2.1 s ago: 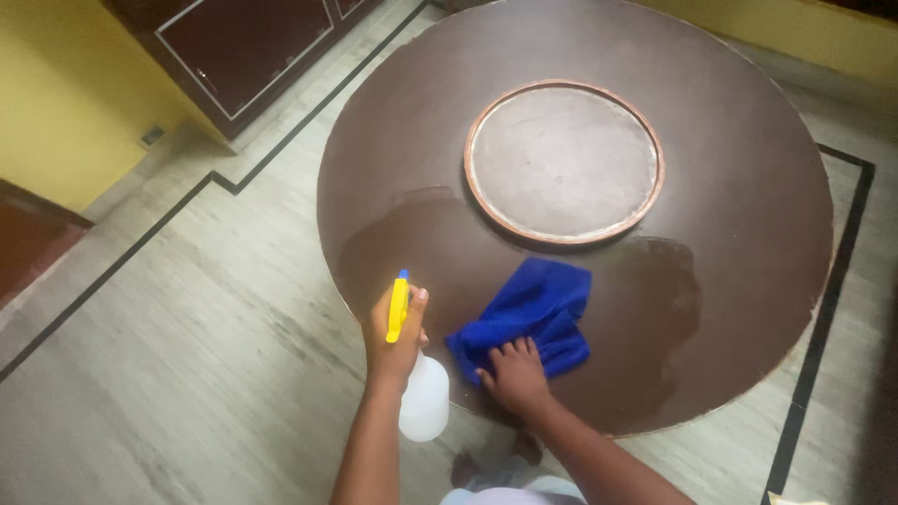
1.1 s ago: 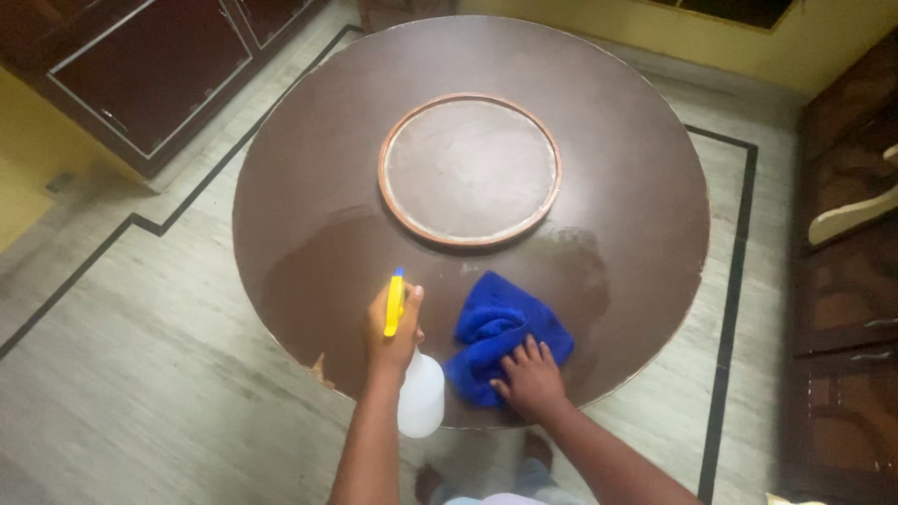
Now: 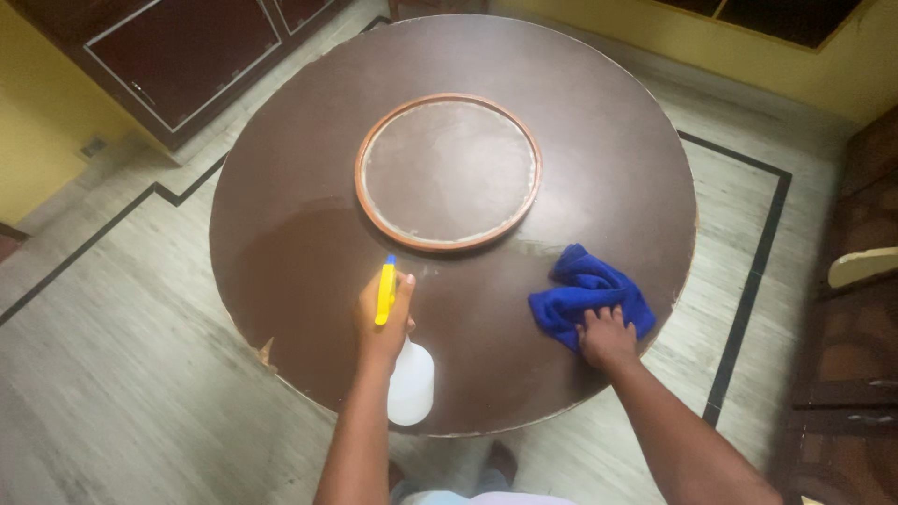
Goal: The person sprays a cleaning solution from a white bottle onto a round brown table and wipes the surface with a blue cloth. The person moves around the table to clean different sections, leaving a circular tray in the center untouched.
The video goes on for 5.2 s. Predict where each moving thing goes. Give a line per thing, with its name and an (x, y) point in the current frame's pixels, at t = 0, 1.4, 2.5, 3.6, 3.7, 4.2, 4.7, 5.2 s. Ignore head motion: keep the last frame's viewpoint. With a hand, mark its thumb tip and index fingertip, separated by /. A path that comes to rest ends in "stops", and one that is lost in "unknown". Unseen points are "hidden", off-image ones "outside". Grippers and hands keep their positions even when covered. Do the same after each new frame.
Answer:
white spray bottle with yellow nozzle: (401, 348) (307, 463) (397, 423) (485, 379) (484, 373) (447, 332) (402, 305) (396, 301)
blue cloth: (589, 296) (484, 382) (549, 366) (582, 302) (580, 299) (562, 273) (545, 252) (538, 253)
left hand: (411, 278)/(407, 286) (321, 379)/(323, 387) (407, 346)/(404, 351) (477, 308)/(473, 317) (475, 304)/(471, 313) (445, 269)/(442, 278) (402, 245)/(401, 256) (399, 243)/(398, 252)
right hand: (577, 326)/(588, 311) (439, 464)/(449, 421) (535, 414)/(548, 383) (572, 336)/(580, 311) (570, 331)/(579, 311) (541, 297)/(554, 279) (513, 266)/(527, 247) (502, 272)/(516, 253)

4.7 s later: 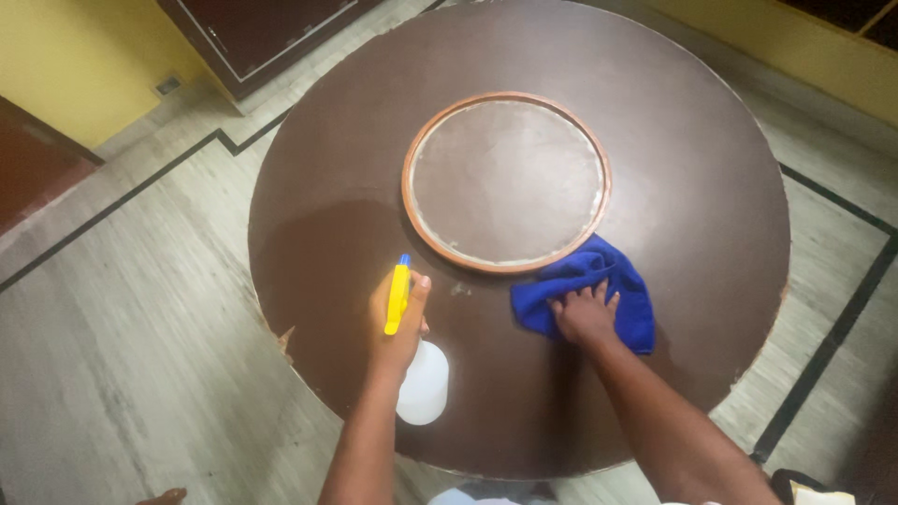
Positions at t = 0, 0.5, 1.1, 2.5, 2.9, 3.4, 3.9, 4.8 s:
white spray bottle with yellow nozzle: (414, 348) (407, 342) (427, 347) (580, 337) (588, 355) (588, 365) (545, 399) (540, 403)
blue cloth: (589, 292) (581, 292) (547, 329) (620, 338) (648, 319) (641, 313) (638, 322) (606, 386)
left hand: (426, 280)/(423, 289) (423, 276)/(420, 284) (445, 280)/(442, 288) (590, 263)/(580, 269) (592, 278)/(579, 285) (589, 289)/(578, 297) (544, 322)/(537, 327) (542, 326)/(535, 333)
right hand: (550, 301)/(569, 280) (536, 306)/(555, 286) (498, 384)/(516, 354) (673, 376)/(659, 352) (708, 327)/(704, 307) (663, 324)/(670, 279) (610, 351)/(603, 310) (612, 418)/(585, 400)

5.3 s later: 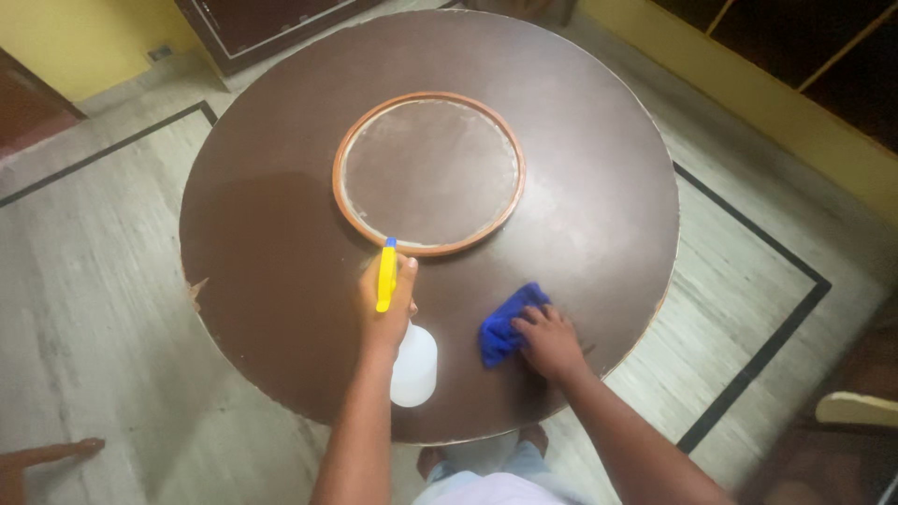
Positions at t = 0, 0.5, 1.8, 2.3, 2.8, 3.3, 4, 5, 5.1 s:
white spray bottle with yellow nozzle: (404, 331) (442, 314) (451, 367) (429, 394) (442, 378) (492, 352) (513, 371) (461, 357) (451, 358)
blue cloth: (512, 321) (578, 270) (517, 390) (527, 379) (572, 333) (602, 277) (586, 236) (558, 236) (537, 240)
left hand: (412, 261)/(409, 270) (442, 245)/(438, 254) (448, 294)/(445, 303) (432, 318)/(427, 326) (442, 304)/(436, 311) (484, 282)/(478, 291) (530, 306)/(520, 320) (483, 295)/(475, 304) (473, 295)/(465, 306)
right hand: (526, 345)/(514, 321) (587, 290)/(580, 266) (515, 428)/(490, 408) (541, 406)/(524, 382) (585, 356)/(575, 329) (610, 292)/(604, 271) (594, 250)/(588, 227) (551, 249)/(540, 230) (532, 256)/(519, 236)

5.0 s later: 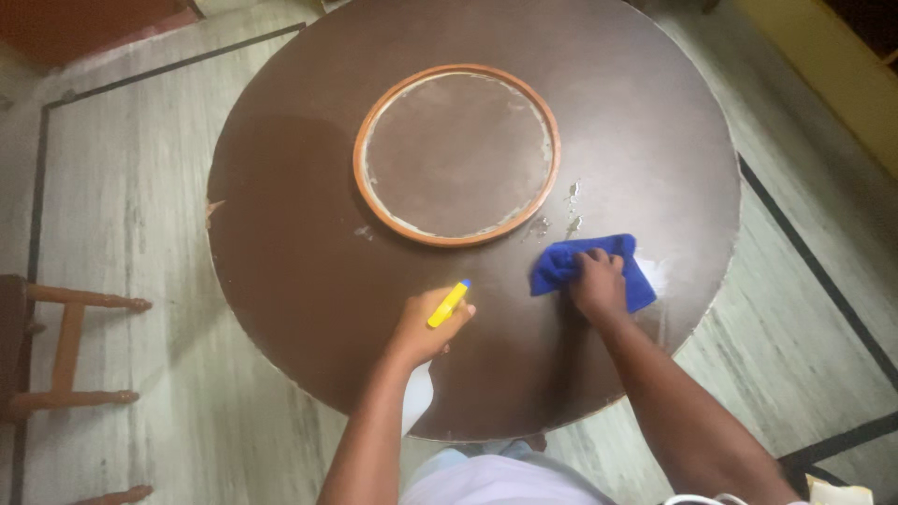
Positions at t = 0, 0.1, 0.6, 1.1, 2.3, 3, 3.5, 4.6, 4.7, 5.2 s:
white spray bottle with yellow nozzle: (424, 362) (413, 358) (379, 348) (402, 341) (510, 331) (481, 349) (437, 360) (473, 372) (477, 372) (504, 367)
blue cloth: (592, 269) (568, 266) (466, 295) (493, 274) (675, 214) (570, 223) (502, 270) (527, 291) (537, 284) (609, 254)
left hand: (470, 308)/(461, 314) (460, 304)/(450, 312) (425, 296)/(418, 300) (452, 298)/(445, 301) (541, 273)/(529, 285) (509, 288)/(500, 297) (465, 297)/(458, 307) (509, 310)/(499, 316) (510, 310)/(501, 313) (533, 304)/(523, 313)
right hand: (579, 280)/(575, 256) (556, 281)/(550, 255) (456, 321)/(435, 303) (494, 296)/(477, 276) (668, 233)/(673, 205) (553, 238)/(546, 220) (485, 304)/(473, 278) (538, 317)/(520, 298) (547, 310)/(529, 291) (615, 275)/(599, 255)

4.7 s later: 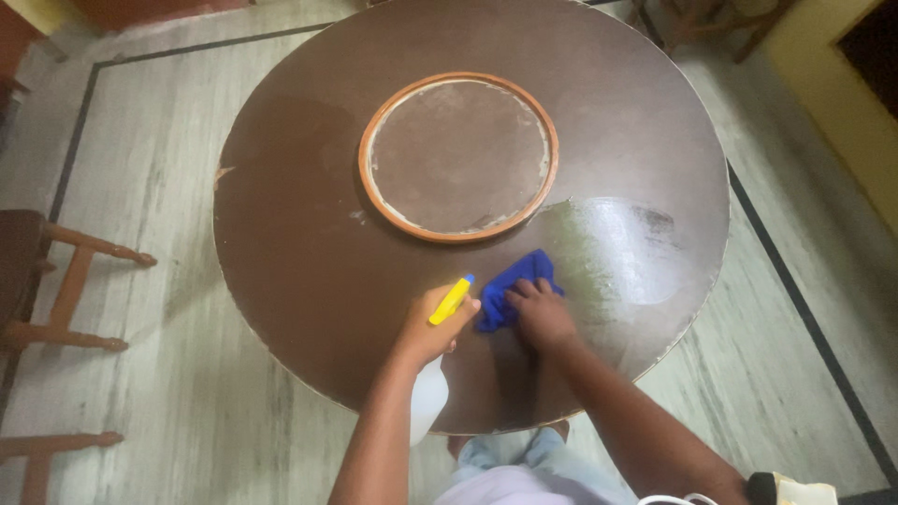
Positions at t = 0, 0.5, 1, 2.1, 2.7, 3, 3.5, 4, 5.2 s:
white spray bottle with yellow nozzle: (435, 358) (462, 356) (493, 363) (473, 409) (445, 416) (454, 412) (463, 403) (474, 403) (434, 434)
blue cloth: (518, 289) (592, 270) (656, 264) (523, 316) (500, 382) (524, 353) (603, 307) (631, 318) (501, 411)
left hand: (476, 302)/(469, 305) (499, 299)/(489, 308) (526, 302)/(516, 311) (492, 337)/(484, 346) (469, 345)/(460, 352) (483, 344)/(474, 351) (496, 338)/(486, 344) (509, 339)/(499, 348) (476, 371)/(468, 377)
right hand: (523, 316)/(508, 295) (595, 291)/(583, 270) (654, 284)/(650, 260) (508, 357)/(492, 322) (505, 424)/(481, 402) (541, 380)/(516, 360) (614, 334)/(601, 309) (622, 342)/(621, 318) (492, 444)/(471, 419)

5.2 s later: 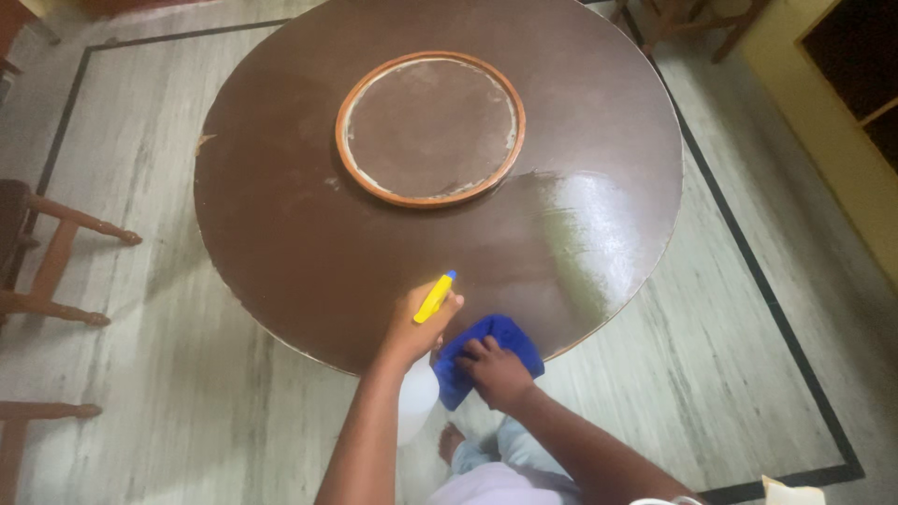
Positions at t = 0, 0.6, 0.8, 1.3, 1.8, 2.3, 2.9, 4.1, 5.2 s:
white spray bottle with yellow nozzle: (422, 356) (446, 354) (464, 349) (527, 336) (566, 320) (583, 319) (594, 301) (520, 261) (498, 249)
blue cloth: (487, 355) (529, 318) (554, 304) (616, 277) (618, 278) (617, 283) (643, 257) (567, 211) (526, 216)
left hand: (460, 299)/(453, 307) (481, 299)/(473, 307) (505, 297)/(494, 305) (572, 289)/(560, 294) (610, 272)/(596, 283) (622, 270)/(608, 278) (637, 255)/(624, 262) (552, 214)/(541, 224) (520, 195)/(512, 204)
right hand: (478, 384)/(458, 363) (531, 332)/(519, 309) (557, 314)/(551, 290) (612, 287)/(612, 262) (617, 297)/(611, 270) (624, 316)/(608, 282) (641, 275)/(633, 249) (552, 229)/(539, 216) (522, 239)/(496, 226)

